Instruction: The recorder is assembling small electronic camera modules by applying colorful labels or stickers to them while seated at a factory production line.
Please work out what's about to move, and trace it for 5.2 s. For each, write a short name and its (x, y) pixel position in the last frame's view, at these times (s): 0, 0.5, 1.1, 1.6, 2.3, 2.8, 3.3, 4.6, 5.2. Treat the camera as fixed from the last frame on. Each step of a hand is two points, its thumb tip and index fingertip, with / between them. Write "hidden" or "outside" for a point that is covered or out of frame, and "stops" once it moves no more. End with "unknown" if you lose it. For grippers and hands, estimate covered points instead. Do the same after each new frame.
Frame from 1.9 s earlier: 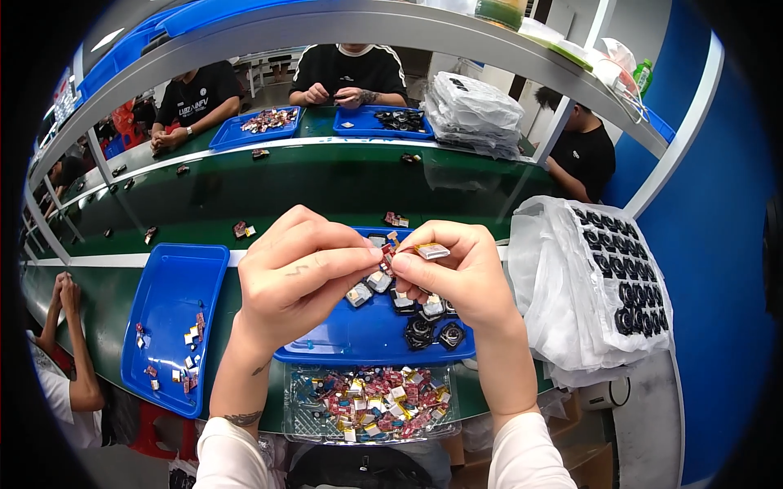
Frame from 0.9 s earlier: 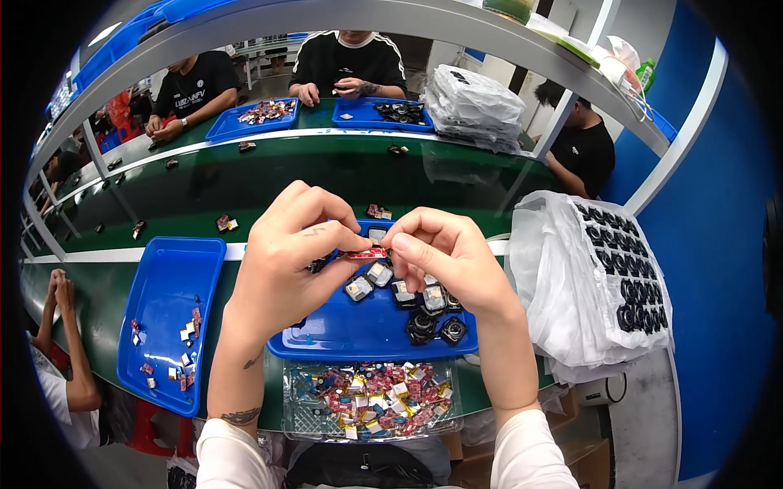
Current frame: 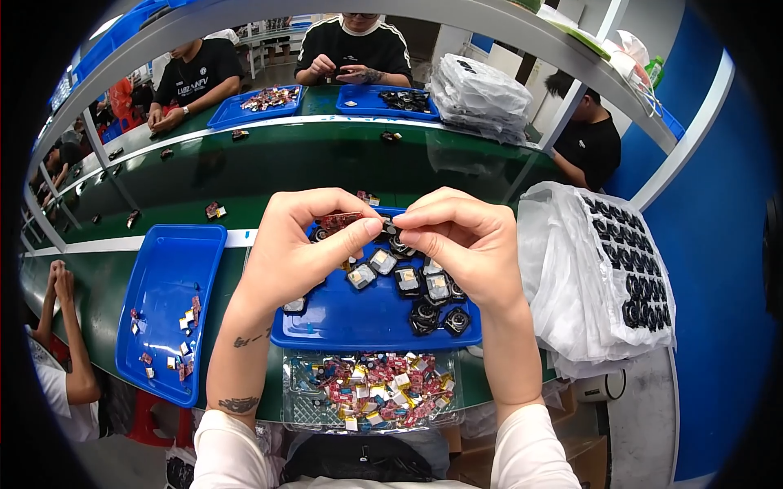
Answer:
red circuit board with battery: (341, 224) (353, 235) (324, 213) (317, 211) (315, 195) (340, 219) (341, 219) (397, 210) (435, 175)
black square camera housing: (361, 276) (361, 276) (361, 276) (366, 257) (386, 221) (387, 208) (386, 210) (410, 210) (443, 178)
left hand: (377, 228)/(377, 225) (376, 233)/(371, 240) (354, 212)/(350, 219) (357, 208)/(359, 215) (343, 179)/(342, 186) (374, 202)/(373, 210) (374, 202)/(376, 208) (391, 218)/(386, 206) (424, 177)/(415, 177)
right hand: (408, 236)/(401, 218) (403, 233)/(414, 219) (385, 266)/(382, 253) (368, 268)/(369, 258) (380, 227)/(392, 174) (391, 208)/(393, 179) (389, 209)/(390, 182) (405, 209)/(428, 199) (508, 174)/(512, 160)

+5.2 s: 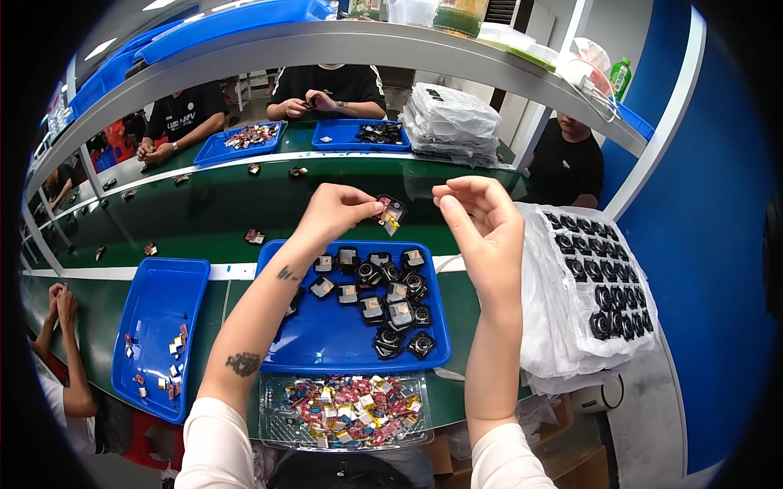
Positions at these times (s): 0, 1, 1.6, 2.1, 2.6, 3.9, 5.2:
red circuit board with battery: (387, 208) (353, 243) (353, 243) (353, 243) (353, 243) hidden hidden
black square camera housing: (393, 210) (355, 246) (355, 246) (355, 246) (355, 246) hidden hidden
red circuit board with battery: hidden hidden (351, 292) (347, 259) (316, 266) (305, 262) (283, 239)
left hand: (380, 210)/(374, 210) (336, 408)/(332, 391) (338, 298)/(340, 291) (328, 267)/(317, 246) (339, 273)/(335, 263) (325, 263)/(323, 261) (305, 243)/(305, 237)
right hand: (441, 202)/(446, 188) (398, 242)/(382, 202) (356, 297)/(362, 290) (359, 260)/(363, 258) (351, 257)/(346, 245) (348, 256)/(351, 258) (361, 299)/(365, 282)

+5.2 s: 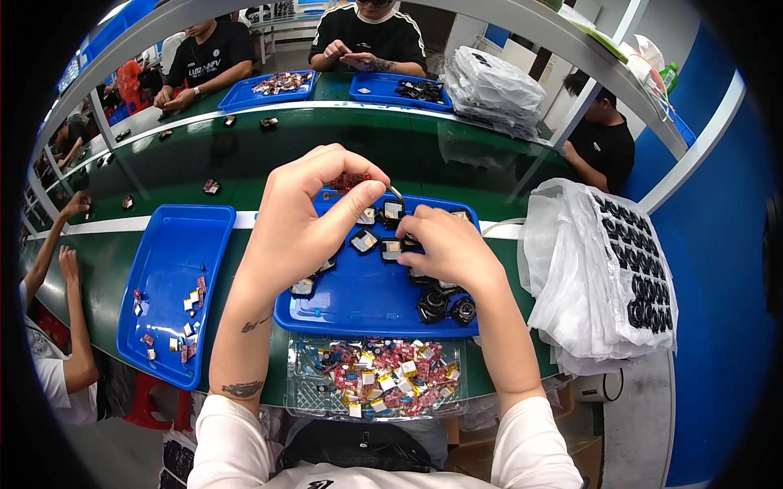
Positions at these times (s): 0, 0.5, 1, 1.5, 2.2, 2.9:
red circuit board with battery: (350, 182) (350, 194) (358, 200) (362, 201) (411, 194) (405, 192)
black square camera housing: (390, 249) (390, 239) (406, 198) (404, 197) (425, 190) (426, 195)
left hand: (378, 189)/(376, 183) (382, 205)/(380, 203) (386, 196)/(384, 194) (388, 196)/(387, 188) (401, 205)/(397, 209) (404, 196)/(398, 189)
right hand: (408, 258)/(414, 241) (391, 232)/(396, 215) (398, 206)/(398, 183) (403, 197)/(400, 180) (424, 182)/(426, 168) (417, 196)/(422, 182)

